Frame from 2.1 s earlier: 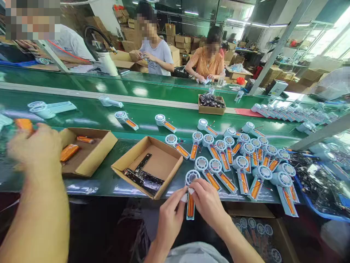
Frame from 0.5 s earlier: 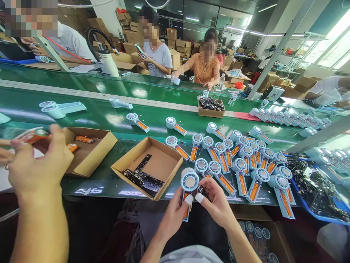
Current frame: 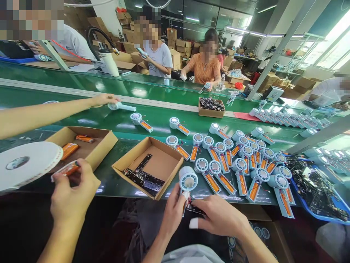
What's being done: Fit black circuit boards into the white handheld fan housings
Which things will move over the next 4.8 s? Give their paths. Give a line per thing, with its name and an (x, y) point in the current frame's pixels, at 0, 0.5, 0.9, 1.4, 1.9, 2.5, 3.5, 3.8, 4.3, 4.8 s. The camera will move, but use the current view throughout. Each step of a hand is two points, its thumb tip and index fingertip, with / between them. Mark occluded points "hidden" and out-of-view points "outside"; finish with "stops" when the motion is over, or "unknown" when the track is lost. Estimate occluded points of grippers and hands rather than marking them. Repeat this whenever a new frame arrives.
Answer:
white handheld fan housing: (186, 187) (188, 190) (186, 185) (186, 182) (189, 183) (193, 176) stops
black circuit board: (196, 210) (193, 197) (194, 201) (190, 190) (191, 190) (183, 188) stops
black circuit board: hidden hidden hidden hidden hidden hidden (191, 193) (194, 196) (194, 193) (197, 188)
left hand: (187, 192)/(189, 191) (185, 195)/(189, 188) (186, 193)/(188, 188) (188, 191)/(184, 182) (190, 192)/(195, 193) (144, 165)/(144, 165) (195, 197)/(194, 193) (200, 204)/(196, 196) (197, 195)/(200, 198) (197, 189)/(199, 200)
right hand: (196, 213)/(197, 213) (192, 193)/(198, 215) (192, 208)/(192, 195) (197, 208)/(191, 186) (196, 203)/(193, 183) (213, 191)/(211, 176) (209, 182)/(202, 181) (208, 184)/(201, 183) (208, 184)/(203, 183) (206, 186)/(201, 187)

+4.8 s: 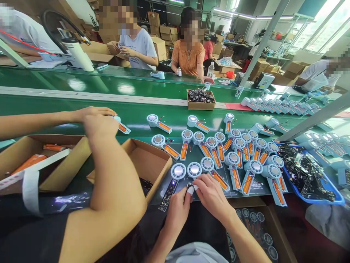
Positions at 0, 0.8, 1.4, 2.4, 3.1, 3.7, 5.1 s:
left hand: (188, 190)/(191, 201) (187, 191)/(193, 195) (185, 193)/(190, 184) (191, 191)/(192, 188) (189, 191)/(192, 184) (189, 193)/(192, 181) (184, 191)/(188, 184)
right hand: (198, 186)/(192, 187) (199, 183)/(193, 183) (202, 177)/(196, 177) (197, 186)/(190, 188) (198, 183)/(191, 185) (202, 182)/(194, 177) (197, 182)/(190, 182)

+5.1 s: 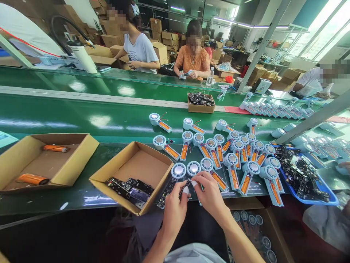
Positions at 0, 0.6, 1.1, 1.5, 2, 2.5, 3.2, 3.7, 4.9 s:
white handheld fan housing: (195, 176) (195, 176) (195, 176) (195, 176) (194, 176) (200, 178) (195, 180) (199, 182) (201, 179)
black circuit board: (185, 189) (184, 191) (184, 185) (194, 190) (201, 192) (213, 196) (203, 196) (202, 189) (204, 185)
left hand: (184, 190)/(188, 183) (187, 189)/(194, 182) (187, 187)/(193, 180) (190, 188)/(192, 179) (191, 177)/(193, 174) (192, 172)/(200, 170) (193, 181)/(194, 176) (198, 187)/(200, 177) (182, 187)/(187, 180)
right hand: (196, 182)/(189, 182) (198, 180)/(191, 178) (197, 179)/(190, 177) (196, 177)/(194, 175) (199, 180)/(198, 178) (208, 182)/(209, 182) (198, 204)/(197, 201) (202, 182)/(204, 196) (204, 199)/(207, 178)

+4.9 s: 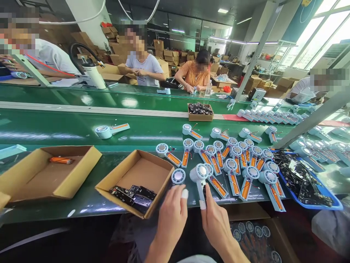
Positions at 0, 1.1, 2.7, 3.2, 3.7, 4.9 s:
white handheld fan housing: (177, 181) (181, 182) (198, 131) stops
black circuit board: hidden (184, 189) (202, 134) stops
white handheld fan housing: (201, 182) (191, 175) (202, 127) stops
black circuit board: (204, 190) (194, 182) (205, 131) stops
white handheld fan housing: (191, 132) (191, 132) (191, 132) (207, 111) (187, 187) (185, 183)
white handheld fan housing: (220, 135) (220, 135) (222, 128) (217, 116) (199, 180) (197, 177)
left hand: (183, 192)/(188, 185) (171, 193)/(180, 191) (188, 190)/(190, 188) (186, 191)/(192, 192) (138, 191)/(145, 186) (177, 201)/(170, 191)
right hand: (205, 203)/(207, 182) (190, 195)/(189, 190) (214, 128)/(217, 126) (210, 123)/(213, 125) (193, 195)/(194, 194) (197, 195)/(187, 197)

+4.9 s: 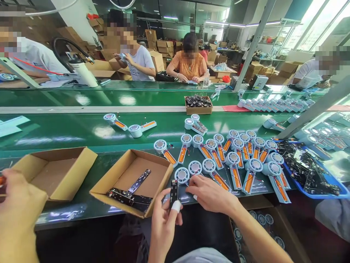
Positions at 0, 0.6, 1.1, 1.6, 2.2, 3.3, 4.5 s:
black circuit board: (174, 194) (180, 200) (175, 194) (168, 195) (169, 197) (177, 194) (170, 194)
left hand: (177, 199)/(171, 189) (182, 198)/(185, 195) (182, 189)/(184, 187) (180, 191)/(178, 187) (176, 190)/(175, 185) (173, 197)/(178, 203) (168, 199)/(174, 187)
right hand: (198, 192)/(188, 194) (191, 183)/(189, 184) (189, 185)/(184, 180) (192, 191)/(179, 188) (185, 189)/(177, 187) (186, 189)/(179, 189) (182, 185)/(178, 186)

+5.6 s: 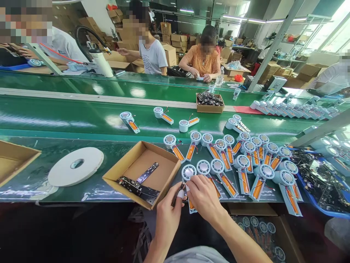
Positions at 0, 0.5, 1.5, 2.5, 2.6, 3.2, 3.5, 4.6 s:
black circuit board: (178, 194) (177, 195) hidden hidden hidden (185, 193) (188, 191) (184, 203)
left hand: (181, 193)/(183, 184) (181, 193)/(187, 186) (174, 197)/(186, 184) (179, 199)/(189, 187) (181, 200)/(193, 189) (188, 199)/(197, 187) (195, 195)/(198, 191) (187, 192)/(191, 198)
right hand: (189, 186)/(187, 191) (191, 185)/(183, 186) (209, 188)/(198, 187) (207, 185)/(198, 181) (206, 184)/(198, 183) (204, 185)/(199, 186) (204, 189)/(196, 187) (193, 193)/(187, 194)

